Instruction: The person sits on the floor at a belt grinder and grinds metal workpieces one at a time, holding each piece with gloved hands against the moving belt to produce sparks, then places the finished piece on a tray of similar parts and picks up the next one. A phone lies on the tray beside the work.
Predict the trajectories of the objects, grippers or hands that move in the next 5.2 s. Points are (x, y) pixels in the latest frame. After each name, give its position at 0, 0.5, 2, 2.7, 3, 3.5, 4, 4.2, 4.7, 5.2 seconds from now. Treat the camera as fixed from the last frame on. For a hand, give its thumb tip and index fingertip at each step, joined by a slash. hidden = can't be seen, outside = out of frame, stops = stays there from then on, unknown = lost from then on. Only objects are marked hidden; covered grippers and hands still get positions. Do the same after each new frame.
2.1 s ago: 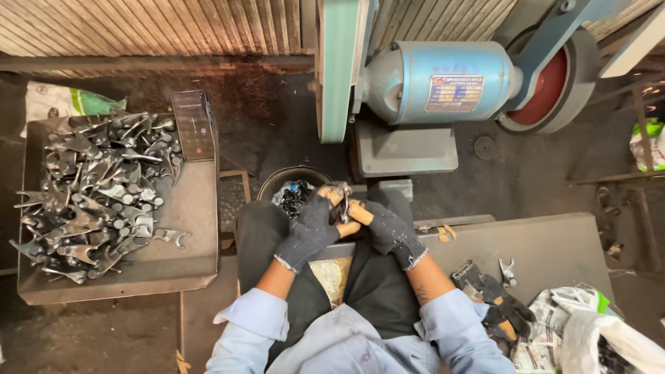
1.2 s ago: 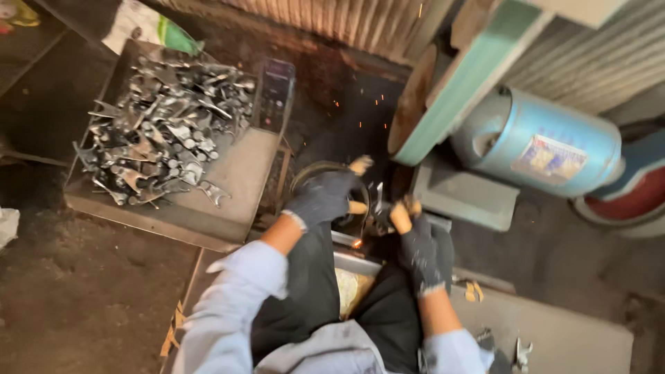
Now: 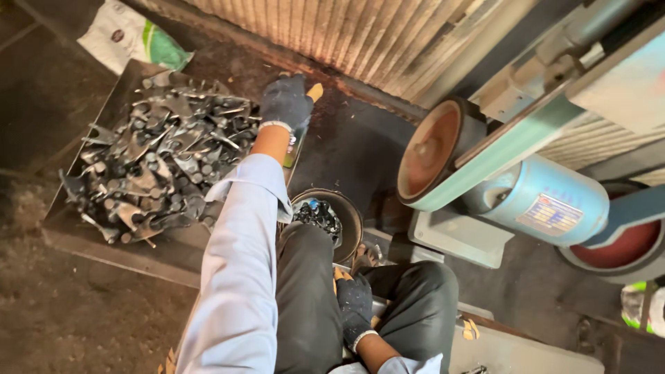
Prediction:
smartphone: (294, 130) (276, 148) (212, 308) stops
left hand: (317, 92)/(302, 79) (299, 123)/(274, 93) (221, 354)/(206, 339) (233, 340)/(220, 326) (225, 337)/(216, 326) (223, 309)/(215, 301) (215, 313)/(209, 298) (215, 311)/(211, 286) (227, 301)/(223, 291) (221, 308)/(218, 294)
right hand: (327, 282)/(333, 269) (326, 279)/(334, 276) (365, 342)/(349, 344) (389, 315)/(379, 331) (389, 315)/(380, 330) unknown

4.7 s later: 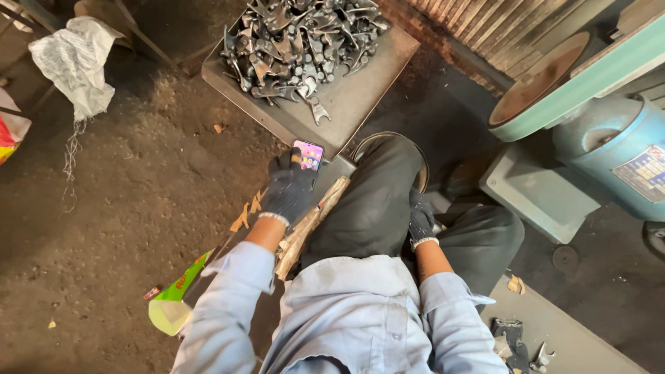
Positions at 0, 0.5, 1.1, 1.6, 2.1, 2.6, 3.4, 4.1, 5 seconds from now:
forked metal workpiece: (319, 110) (319, 110) (319, 110) (323, 105) (404, 132) (457, 206) (482, 180) (493, 166) hidden
left hand: (311, 179)/(310, 172) (306, 181)/(306, 171) (289, 210)/(287, 204) (325, 121)/(327, 112) (403, 152)/(400, 132) (452, 239)/(467, 209) (458, 200)/(478, 174) (493, 182)/(498, 175) (325, 90)/(329, 80)
right hand: (441, 246)/(430, 256) (423, 255)/(410, 261) (400, 194)/(406, 187) (407, 187)/(417, 189) (407, 191)/(430, 176) (452, 217)/(438, 213) (471, 181)/(500, 158) (479, 176)/(486, 160) (424, 189)/(436, 175)

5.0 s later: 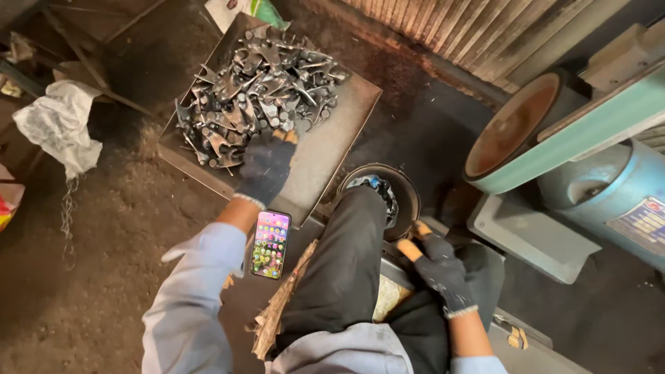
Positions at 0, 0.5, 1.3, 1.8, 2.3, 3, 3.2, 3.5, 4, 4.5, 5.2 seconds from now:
forked metal workpiece: hidden hidden hidden (298, 129) (339, 216) (440, 270) (446, 273) (434, 278) (436, 283) (463, 205) (456, 250)
left hand: (287, 147)/(291, 136) (306, 121)/(311, 112) (295, 121)/(303, 112) (294, 140)/(300, 132) (347, 220)/(348, 213) (421, 293)/(434, 248) (424, 298)/(444, 255) (430, 322)/(440, 266) (434, 328)/(444, 291) (466, 198)/(477, 213) (447, 274)/(447, 227)
right hand: (401, 246)/(415, 225) (393, 259)/(408, 235) (379, 261)/(392, 239) (380, 276)/(393, 263) (376, 278)/(388, 247) (417, 289)/(466, 262) (435, 298)/(464, 267) (433, 297)/(424, 278) (424, 293)/(415, 286) (443, 220)/(454, 206) (446, 262)/(442, 241)

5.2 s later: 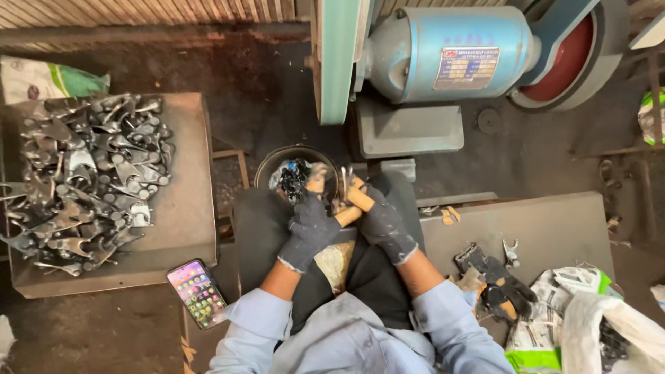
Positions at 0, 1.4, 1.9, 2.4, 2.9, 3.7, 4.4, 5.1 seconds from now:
forked metal workpiece: hidden (113, 144) (331, 206) (346, 198) (336, 141) (351, 193) (340, 140) (326, 191)
left hand: (355, 208)/(329, 171) (139, 148)/(119, 143) (329, 226)/(323, 199) (358, 220)/(347, 183) (341, 155)/(345, 144) (362, 219)/(350, 177) (325, 131)/(347, 135) (190, 175)/(183, 161)
right hand: (342, 200)/(332, 185) (306, 221)/(307, 192) (339, 214)/(326, 215) (349, 222)/(342, 203) (329, 153)/(324, 142) (350, 219)/(347, 199) (327, 162)/(331, 168) (336, 196)/(335, 176)

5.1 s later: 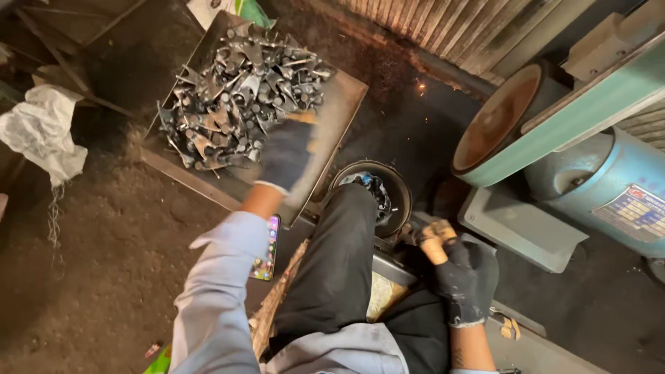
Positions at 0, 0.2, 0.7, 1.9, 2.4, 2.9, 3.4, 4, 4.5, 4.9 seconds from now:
forked metal workpiece: hidden (269, 130) (421, 243) (450, 201) (436, 247) (456, 215) (456, 205) hidden hidden hidden
forked metal workpiece: hidden hidden hidden (288, 138) (288, 138) (288, 138) (293, 130) (297, 121) (439, 260) (447, 268)
left hand: (314, 147)/(316, 133) (276, 145)/(278, 135) (418, 271)/(416, 227) (456, 207)/(462, 203) (435, 273)/(435, 227) (458, 240)/(462, 230) (458, 221)/(472, 206) (308, 137)/(309, 134) (422, 285)/(426, 231) (429, 287)/(447, 247)
right hand: (425, 245)/(435, 227) (380, 251)/(397, 224) (410, 266)/(416, 243) (436, 214)/(441, 195) (435, 259)/(430, 238) (443, 240)/(450, 219) (436, 211)/(449, 197) (376, 245)/(392, 221) (429, 261)/(419, 247) (428, 281)/(463, 254)

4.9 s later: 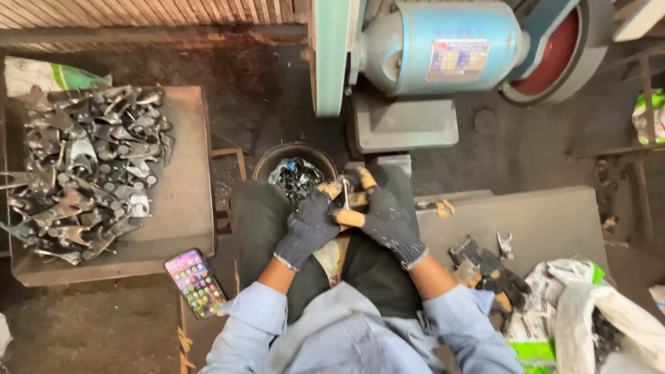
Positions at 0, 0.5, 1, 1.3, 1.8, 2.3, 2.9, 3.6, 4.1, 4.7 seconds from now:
forked metal workpiece: (345, 193) (331, 133) (342, 167) (342, 185) (345, 157) (336, 137) hidden hidden hidden hidden
forked metal workpiece: hidden hidden hidden hidden hidden hidden (143, 170) (327, 187) (345, 189) (333, 134)
left hand: (354, 218)/(345, 177) (335, 136)/(342, 133) (345, 184)/(335, 153) (355, 209)/(333, 173) (350, 176)/(355, 160) (345, 158)/(349, 136) (173, 175)/(163, 163) (337, 205)/(323, 183) (361, 214)/(351, 177) (335, 139)/(343, 135)
right hand: (339, 213)/(356, 174) (327, 151)/(326, 143) (335, 192)/(345, 160) (346, 199)/(336, 189) (347, 196)/(344, 159) (324, 167)/(330, 143) (315, 224)/(318, 198) (331, 180)/(314, 182) (349, 191)/(336, 192) (331, 138)/(326, 139)

